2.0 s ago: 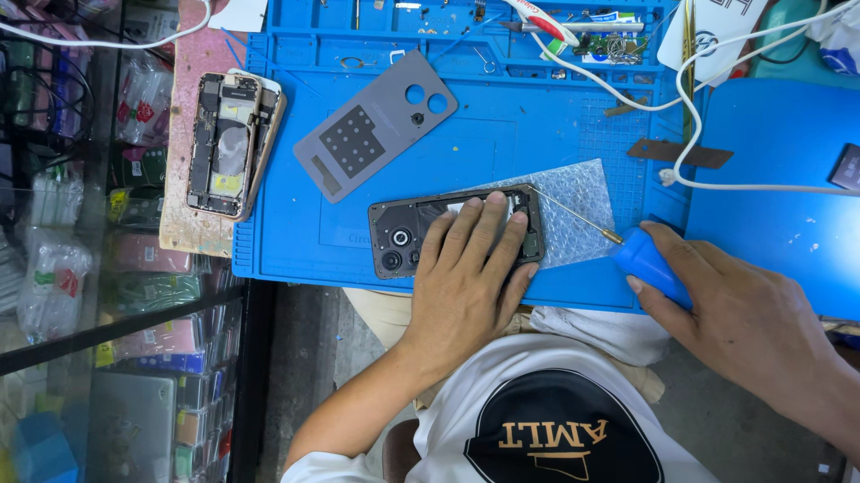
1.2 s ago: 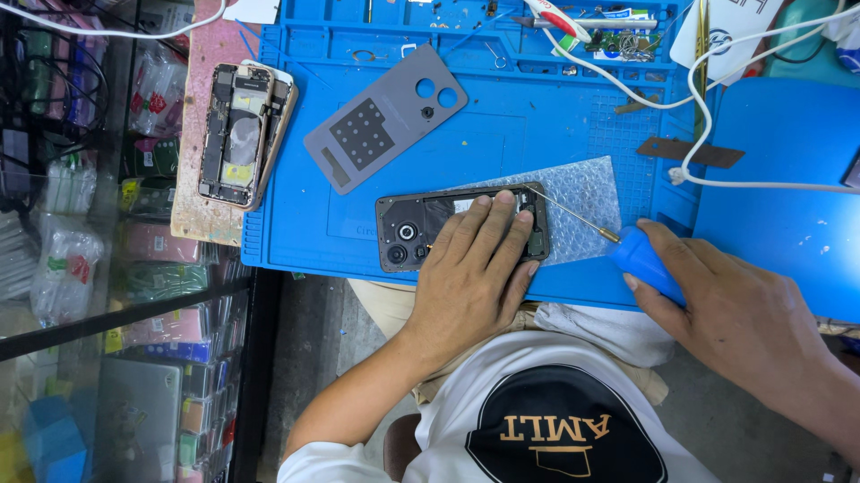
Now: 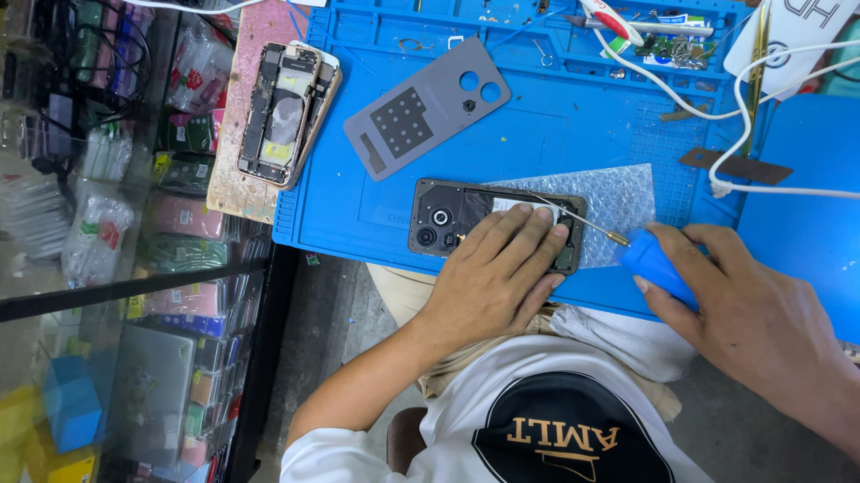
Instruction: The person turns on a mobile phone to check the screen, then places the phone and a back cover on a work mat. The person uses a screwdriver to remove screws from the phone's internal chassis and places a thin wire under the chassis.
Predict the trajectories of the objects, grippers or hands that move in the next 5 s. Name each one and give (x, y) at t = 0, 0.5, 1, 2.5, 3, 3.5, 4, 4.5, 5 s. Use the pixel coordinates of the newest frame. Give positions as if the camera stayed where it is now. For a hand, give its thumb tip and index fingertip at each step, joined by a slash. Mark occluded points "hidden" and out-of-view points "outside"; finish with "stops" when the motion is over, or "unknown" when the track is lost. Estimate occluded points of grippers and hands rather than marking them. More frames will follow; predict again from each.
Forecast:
blue electric screwdriver tool: (653, 263) (644, 260) (625, 243) (704, 284) (689, 279) (673, 272) (660, 265) (648, 257) (636, 242)
right hand: (649, 294)/(655, 232) (640, 294)/(648, 229) (627, 281)/(630, 218) (692, 313)/(713, 255) (682, 312)/(703, 250) (669, 299)/(683, 242) (655, 298)/(664, 235) (647, 290)/(647, 230) (636, 276)/(631, 214)

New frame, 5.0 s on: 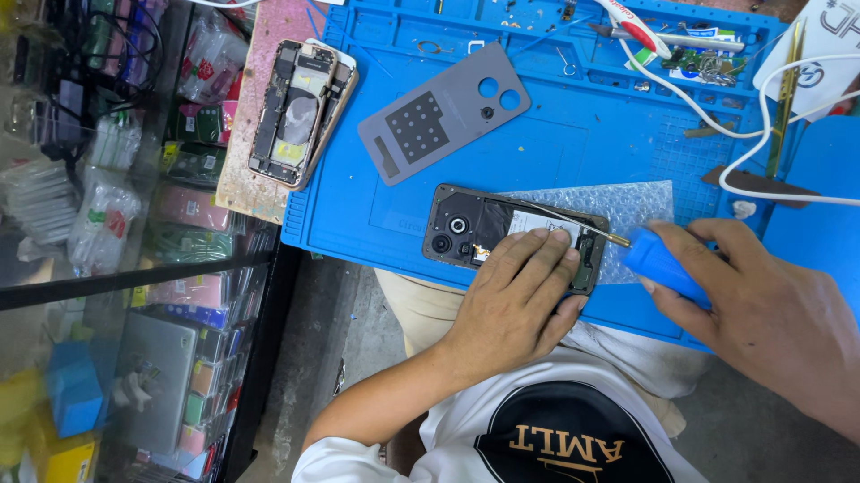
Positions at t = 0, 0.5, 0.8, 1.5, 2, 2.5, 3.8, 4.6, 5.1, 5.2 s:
black phone with exposed chassis: (515, 239) (514, 237) (513, 234) (513, 234) (515, 237) (515, 230) (568, 258) stops
blue electric screwdriver tool: (658, 260) (655, 250) (680, 265) (705, 285) (656, 260) (719, 300) (727, 283) (699, 270) (672, 262) (670, 260)
left hand: (582, 302)/(572, 253) (581, 304)/(572, 255) (583, 304)/(571, 254) (582, 301)/(569, 255) (583, 305)/(571, 257) (584, 299)/(571, 253) (615, 296)/(569, 202) (568, 252)/(576, 207) stops
right hand: (657, 295)/(655, 232) (654, 288)/(655, 220) (676, 297)/(680, 233) (699, 319)/(706, 252) (652, 294)/(664, 231) (703, 324)/(718, 266) (712, 314)/(744, 253) (685, 300)/(711, 240) (660, 296)/(679, 233) (661, 293)/(677, 230)

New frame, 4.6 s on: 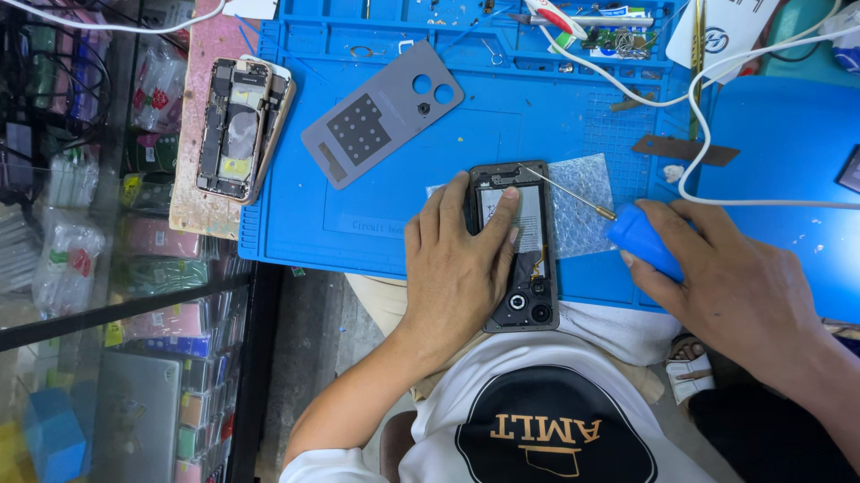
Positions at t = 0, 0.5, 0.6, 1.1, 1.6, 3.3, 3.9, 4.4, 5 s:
black phone with exposed chassis: (515, 246) (513, 245) (513, 245) (513, 247) (511, 245) (514, 226) (512, 235) stops
blue electric screwdriver tool: (640, 237) (614, 234) (612, 232) (607, 222) (638, 228) (681, 242) (634, 246) (628, 246) (604, 248)
left hand: (512, 235)/(512, 191) (512, 234)/(513, 188) (512, 235)/(514, 188) (513, 236)/(515, 190) (512, 233)/(515, 188) (495, 276)/(473, 222) (479, 280)/(475, 226) (488, 280)/(479, 235) (491, 277)/(399, 204)
right hand: (631, 269)/(646, 208) (608, 268)/(616, 205) (609, 265)/(615, 202) (608, 256)/(618, 196) (631, 260)/(640, 198) (656, 246)/(668, 188) (633, 273)/(634, 213) (626, 273)/(621, 211) (605, 278)/(604, 216)

